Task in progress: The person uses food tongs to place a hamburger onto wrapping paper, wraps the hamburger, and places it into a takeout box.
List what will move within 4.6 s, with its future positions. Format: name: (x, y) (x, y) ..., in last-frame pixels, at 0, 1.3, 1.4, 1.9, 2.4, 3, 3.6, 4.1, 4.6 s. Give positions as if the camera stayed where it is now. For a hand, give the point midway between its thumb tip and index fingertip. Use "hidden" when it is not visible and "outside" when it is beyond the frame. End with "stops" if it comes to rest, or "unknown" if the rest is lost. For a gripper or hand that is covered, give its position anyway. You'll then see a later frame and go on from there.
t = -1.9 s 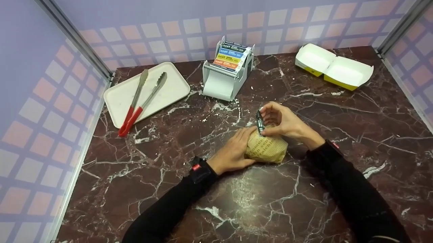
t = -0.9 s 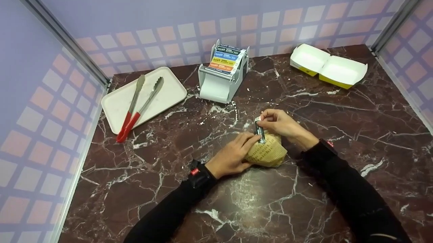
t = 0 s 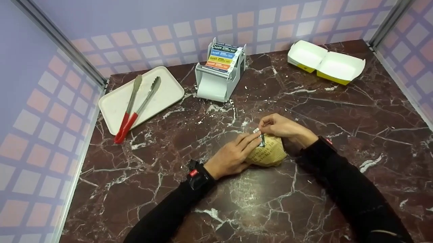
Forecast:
paper-wrapped hamburger: (266, 151) (265, 152) (266, 152) (264, 150) (258, 139) (251, 138) stops
small black sticker label: (260, 138) (261, 138) (261, 138) (259, 138) (252, 128) (245, 124) stops
left hand: (254, 149) (253, 146) (254, 146) (252, 146) (249, 138) (244, 136) (243, 135) (242, 134) (241, 131)
right hand: (258, 130) (254, 138) (254, 141) (253, 143) (253, 131) stops

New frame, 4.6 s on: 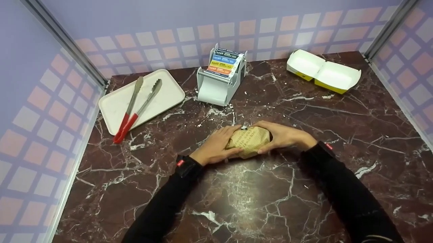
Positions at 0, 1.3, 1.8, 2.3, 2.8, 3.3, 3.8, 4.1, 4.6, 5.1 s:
paper-wrapped hamburger: (248, 141) (250, 141) (251, 140) (252, 144) (252, 144) (255, 149) (253, 144) (250, 140) (255, 125) (266, 123)
yellow and white takeout box: (323, 72) (323, 72) (324, 77) (272, 97) (269, 101) (270, 102) (260, 106) (256, 111) stops
left hand: (240, 135) (242, 137) (242, 136) (243, 140) (244, 142) (243, 148) (243, 143) (240, 140) (246, 126) (253, 115)
right hand: (253, 137) (333, 83) (317, 99) (265, 117) (269, 113) (268, 121) (257, 127) (257, 132) (258, 115) (268, 119)

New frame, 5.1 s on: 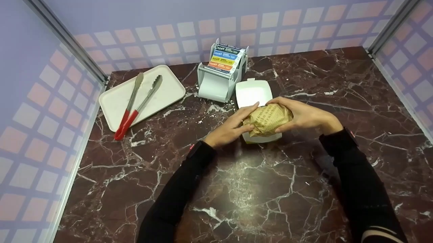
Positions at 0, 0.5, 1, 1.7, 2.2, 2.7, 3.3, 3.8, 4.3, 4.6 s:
paper-wrapped hamburger: (267, 119) (265, 122) (261, 126) (261, 126) (264, 126) (262, 127) stops
left hand: (254, 112) (250, 116) (247, 120) (245, 122) (246, 120) (245, 120) (246, 121) (253, 129) (250, 127) (249, 122)
right hand: (269, 115) (265, 119) (262, 120) (264, 118) (271, 120) (270, 120) (272, 121) (270, 121) (268, 122) (269, 127)

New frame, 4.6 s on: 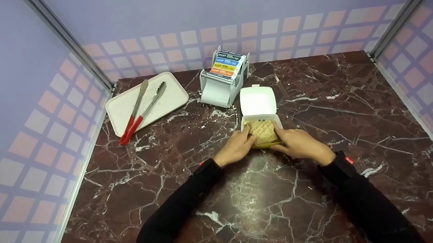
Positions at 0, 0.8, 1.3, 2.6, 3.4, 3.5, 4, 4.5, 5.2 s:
yellow and white takeout box: (260, 115) (260, 116) (259, 116) (258, 115) (259, 115) (259, 115) (259, 114) (260, 126) (258, 125)
left hand: (251, 126) (249, 131) (246, 130) (252, 130) (252, 131) (252, 131) (253, 131) (257, 136) (241, 130)
right hand: (270, 132) (268, 132) (268, 132) (268, 129) (271, 122) (271, 119) (274, 110) (272, 118) (272, 122)

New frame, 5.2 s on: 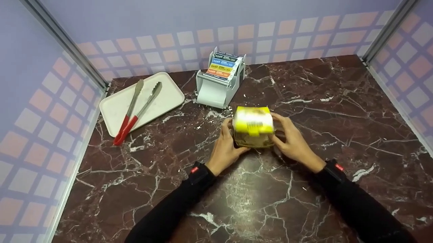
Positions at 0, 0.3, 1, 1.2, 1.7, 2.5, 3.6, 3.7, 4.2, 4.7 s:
right hand: (267, 123) (267, 126) (263, 129) (265, 129) (264, 131) stops

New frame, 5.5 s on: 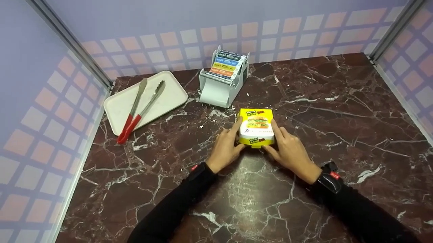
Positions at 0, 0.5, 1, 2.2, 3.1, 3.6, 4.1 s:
right hand: (265, 131) (265, 132) (265, 133) (265, 128) (258, 121) (257, 118) (258, 117)

